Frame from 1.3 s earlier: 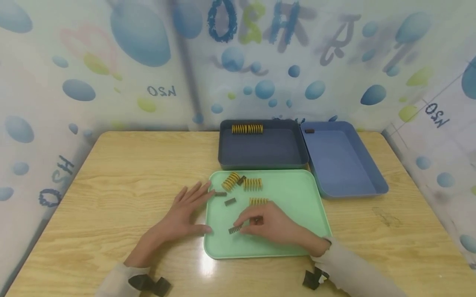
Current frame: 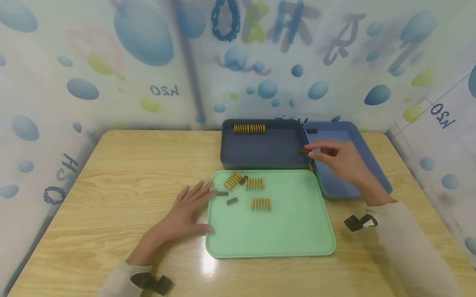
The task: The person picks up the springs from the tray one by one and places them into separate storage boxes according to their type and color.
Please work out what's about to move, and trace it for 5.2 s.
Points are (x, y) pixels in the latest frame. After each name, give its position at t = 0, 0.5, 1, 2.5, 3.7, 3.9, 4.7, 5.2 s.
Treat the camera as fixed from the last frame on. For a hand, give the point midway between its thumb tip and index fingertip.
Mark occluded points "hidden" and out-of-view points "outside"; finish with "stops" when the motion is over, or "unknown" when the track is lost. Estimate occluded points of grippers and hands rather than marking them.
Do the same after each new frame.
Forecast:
small dark brown spring: (304, 152) (314, 137) (320, 132) (324, 137) (321, 131) stops
right hand: (305, 151) (314, 137) (319, 132) (325, 137) (298, 149) (283, 161) (257, 198) (256, 204)

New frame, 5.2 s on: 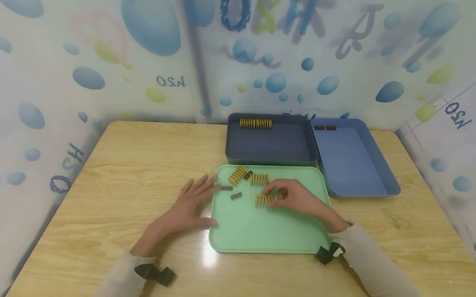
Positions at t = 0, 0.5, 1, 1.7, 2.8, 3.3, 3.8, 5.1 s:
large yellow spring: (265, 200) (265, 204) (264, 204) (264, 205) (264, 201) (263, 175) (260, 158) (256, 140)
right hand: (261, 200) (260, 205) (260, 206) (261, 208) (262, 202) (261, 177) (257, 161) (252, 141)

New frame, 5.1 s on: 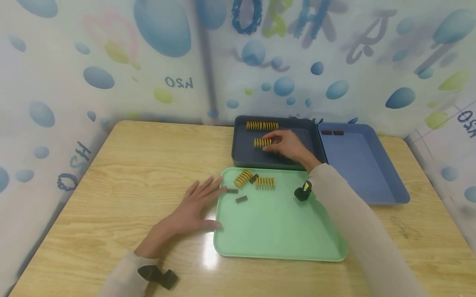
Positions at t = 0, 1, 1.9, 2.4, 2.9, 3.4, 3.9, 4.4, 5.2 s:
large yellow spring: (263, 143) (263, 138) (263, 132) stops
right hand: (258, 143) (259, 138) (262, 132) (268, 136) (273, 155) (269, 176) (266, 181) (264, 183) (264, 185)

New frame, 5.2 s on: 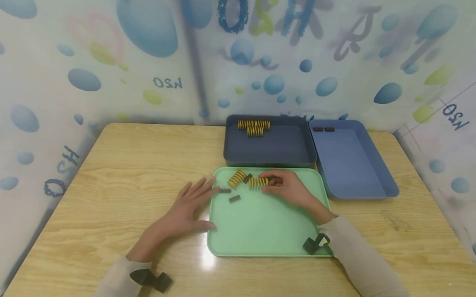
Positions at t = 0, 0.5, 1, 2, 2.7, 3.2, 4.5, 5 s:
large yellow spring: (259, 183) (258, 184) (259, 182) (271, 159) (281, 139) (279, 137) (282, 134) (281, 130)
right hand: (256, 184) (256, 184) (257, 182) (270, 161) (279, 140) (277, 138) (282, 131) (281, 131)

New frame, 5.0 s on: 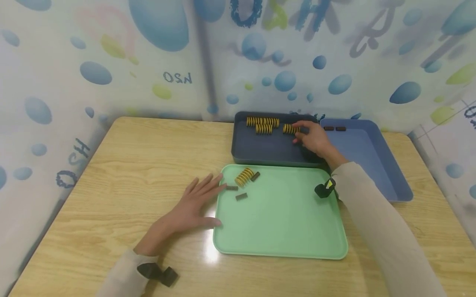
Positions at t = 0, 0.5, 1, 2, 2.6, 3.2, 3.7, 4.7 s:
small dark brown spring: (255, 176) (255, 176) (255, 176) (257, 176) (261, 178) (267, 183) stops
right hand: (290, 129) (287, 132) (268, 155) (246, 176) (252, 179) (260, 184) (263, 186) (264, 187)

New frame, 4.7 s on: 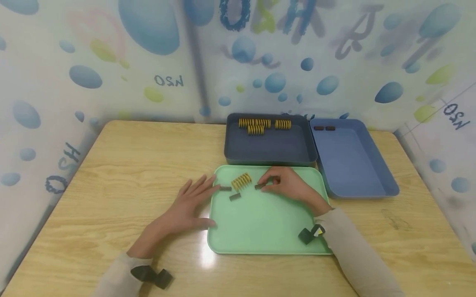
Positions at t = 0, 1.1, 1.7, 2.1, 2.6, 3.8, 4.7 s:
small dark brown spring: (260, 186) (282, 166) (298, 153) (309, 146) (322, 137) (327, 133) (326, 138)
right hand: (256, 187) (281, 166) (297, 154) (306, 148) (320, 138) stops

